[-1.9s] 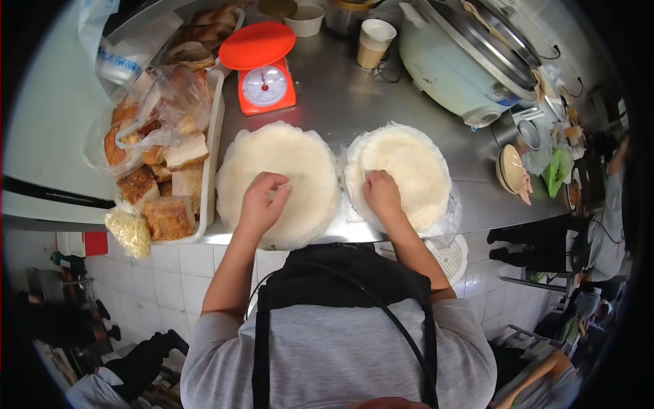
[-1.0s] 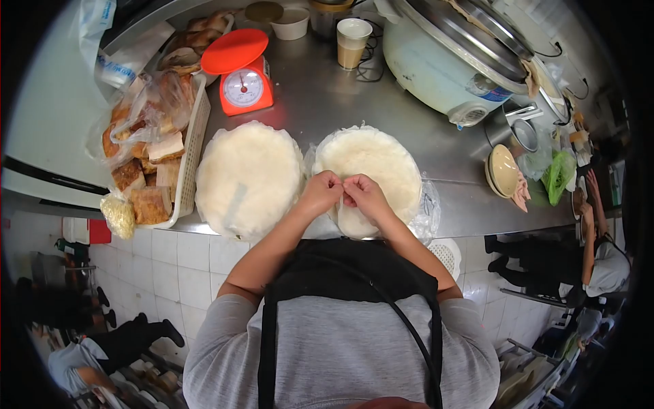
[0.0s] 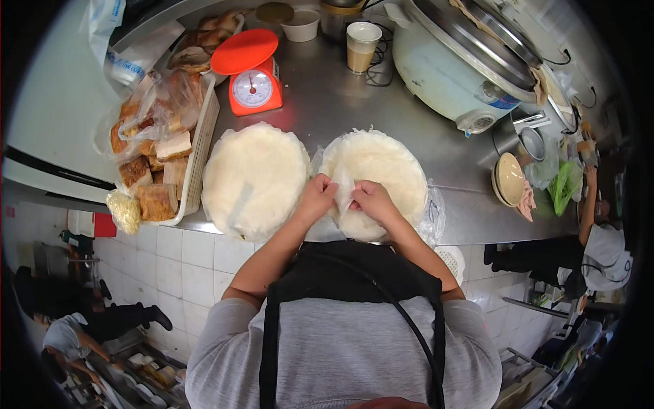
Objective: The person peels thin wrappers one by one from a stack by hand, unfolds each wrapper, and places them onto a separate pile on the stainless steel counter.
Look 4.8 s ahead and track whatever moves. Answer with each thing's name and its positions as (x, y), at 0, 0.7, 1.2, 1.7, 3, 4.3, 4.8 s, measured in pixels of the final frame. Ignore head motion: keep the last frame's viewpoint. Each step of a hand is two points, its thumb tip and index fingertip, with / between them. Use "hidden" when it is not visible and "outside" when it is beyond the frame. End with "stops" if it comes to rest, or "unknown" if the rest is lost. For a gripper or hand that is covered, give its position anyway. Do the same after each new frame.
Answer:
thin round pale wrapper: (372, 178) (371, 143) (388, 206) (384, 199) (376, 197) (369, 172) (340, 187)
thin round pale wrapper: hidden hidden hidden hidden hidden (415, 196) (398, 193)
left hand: (336, 184)/(333, 187) (371, 118)/(363, 118) (392, 186)/(388, 183) (380, 189)/(375, 186) (370, 173)/(368, 171) (328, 129)/(325, 133) (308, 148)/(306, 149)
right hand: (352, 193)/(350, 196) (374, 121)/(373, 129) (406, 204)/(406, 211) (410, 178)/(415, 177) (394, 157)/(400, 139) (448, 175)/(449, 181) (422, 166)/(433, 158)

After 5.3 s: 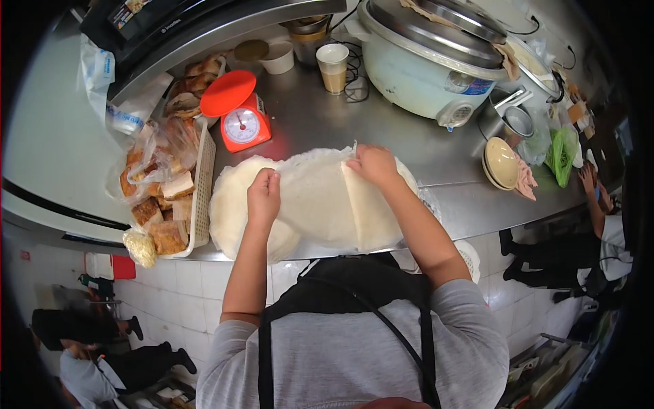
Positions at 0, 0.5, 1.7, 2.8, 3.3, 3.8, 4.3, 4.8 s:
thin round pale wrapper: (317, 199) (305, 188) (195, 182) (256, 211) stops
thin round pale wrapper: (380, 204) (370, 203) (360, 198) (360, 198) (384, 201) (386, 196) (371, 180) (367, 197)
left hand: (276, 174)/(276, 179) (267, 164)/(267, 170) (172, 166)/(173, 168) (225, 247)/(227, 244) (290, 215)/(292, 211) (362, 201)/(361, 193) (341, 178)/(338, 173) (342, 191)/(329, 174)
right hand: (350, 169)/(358, 157) (345, 166)/(348, 163) (379, 158)/(385, 134) (278, 234)/(275, 228) (415, 180)/(427, 167) (422, 181)/(423, 165) (429, 148)/(427, 146) (417, 184)/(420, 172)

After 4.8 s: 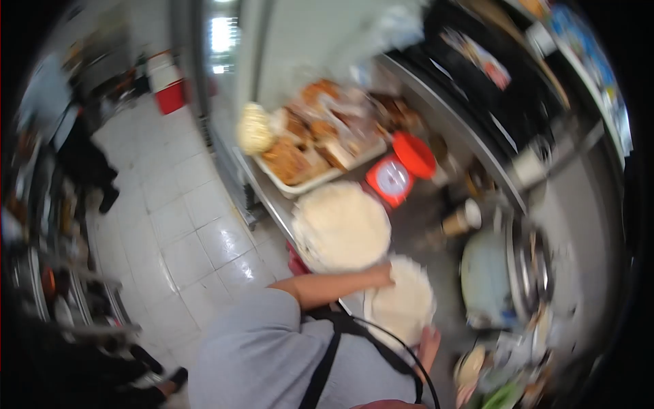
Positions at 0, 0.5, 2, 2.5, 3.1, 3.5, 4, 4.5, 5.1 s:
thin round pale wrapper: (401, 305) (407, 310) (416, 311) (414, 309) (424, 322) (473, 290) (414, 304) (422, 303) (406, 302)
left hand: (394, 286)/(396, 268) (383, 282)/(386, 270) (423, 328)/(417, 329) (420, 322)/(416, 322) (429, 295)/(423, 297) (449, 300)/(449, 298) (403, 321)/(402, 319) (403, 323)/(403, 320) (366, 325)/(358, 328)
right hand: (427, 328)/(433, 325) (422, 341)/(416, 341) (426, 329)/(422, 329) (427, 327)/(423, 329) (429, 296)/(428, 299) (453, 306)/(451, 303) (404, 332)/(400, 336) (411, 324)/(423, 316) (386, 327)/(388, 320)

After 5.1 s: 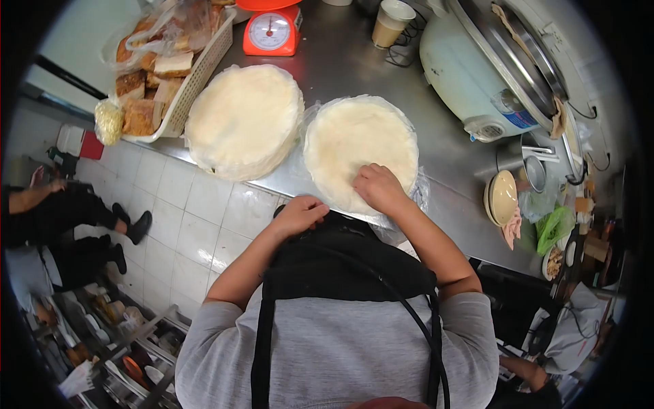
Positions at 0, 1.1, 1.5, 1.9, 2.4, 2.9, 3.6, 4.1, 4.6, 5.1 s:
thin round pale wrapper: (361, 153) (347, 163) (346, 162) (337, 173) (327, 170) (327, 164) (319, 154) (320, 146) (325, 158) (355, 172)
left hand: (327, 207)/(324, 213) (317, 189)/(315, 176) (306, 192)/(305, 180) (304, 168)/(306, 158) (290, 163)/(289, 160) (299, 142)/(298, 140) (302, 130)/(299, 131) (303, 116)/(303, 122) (316, 138)/(317, 128) (366, 142)/(359, 137)
right hand: (360, 194)/(357, 184) (323, 185)/(326, 180) (327, 165)/(333, 164) (312, 171)/(315, 161) (318, 140)/(324, 138) (305, 144)/(311, 140) (318, 132)/(323, 129) (340, 119)/(343, 124) (341, 142)/(340, 139) (377, 147)/(383, 148)

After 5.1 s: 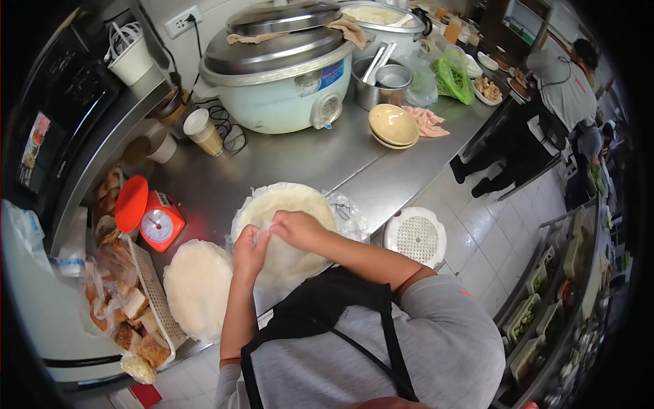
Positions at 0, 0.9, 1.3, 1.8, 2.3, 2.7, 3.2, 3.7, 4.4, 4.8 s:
thin round pale wrapper: (281, 256) (286, 253) (290, 254) (289, 251) (298, 250) (294, 247) (291, 245) (266, 230) (269, 224) (294, 225)
thin round pale wrapper: hidden hidden hidden hidden hidden hidden hidden (298, 210) (339, 180) (328, 200)
left hand: (265, 233)/(259, 235) (277, 232)/(276, 227) (281, 230)/(280, 220) (273, 229)/(271, 229) (290, 228)/(287, 224) (276, 224)/(267, 225) (273, 217)/(264, 215) (241, 215)/(235, 221) (225, 227)/(223, 235) (279, 219)/(260, 206)
right hand: (272, 229)/(277, 223) (276, 229)/(276, 229) (279, 238)/(279, 230) (280, 237)/(282, 228) (287, 218)/(289, 218) (287, 222)/(296, 215) (284, 213)/(289, 209) (304, 188)/(312, 186) (361, 140)/(367, 142) (341, 160)/(345, 158)

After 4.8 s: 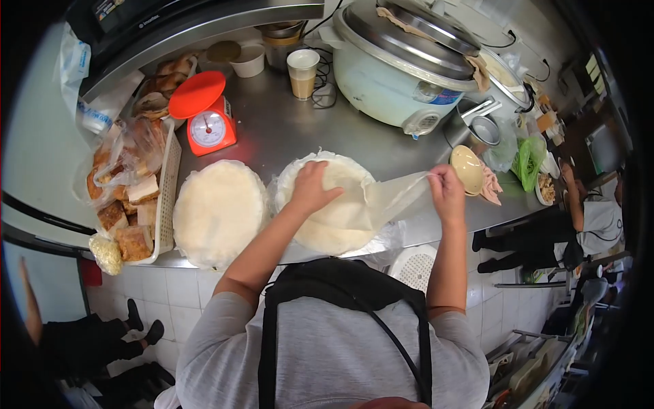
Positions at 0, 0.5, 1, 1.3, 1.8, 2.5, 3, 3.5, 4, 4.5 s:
thin round pale wrapper: (342, 202) (380, 210) (345, 176) (308, 151) (210, 219) (210, 202) (218, 214) (218, 214) (218, 214) hidden
thin round pale wrapper: (393, 199) (400, 208) (397, 190) (401, 173) (388, 192) (388, 192) (394, 191) (361, 208) (309, 203) (193, 226)
left hand: (338, 190)/(327, 169) (394, 191)/(387, 189) (336, 142)/(329, 149) (272, 122)/(267, 134) (209, 173)/(211, 178) (190, 242)/(191, 242) (215, 236)/(212, 228) (349, 194)/(345, 182) (261, 177)/(261, 179) (160, 178)/(160, 180)
right hand: (430, 175)/(433, 175) (404, 197)/(415, 185) (432, 169)/(432, 168) (450, 158)/(452, 159) (240, 207)/(225, 168) (246, 226)/(243, 225) (356, 211)/(360, 195) (377, 189)/(380, 190) (328, 160)/(325, 161) (219, 213)/(222, 181)

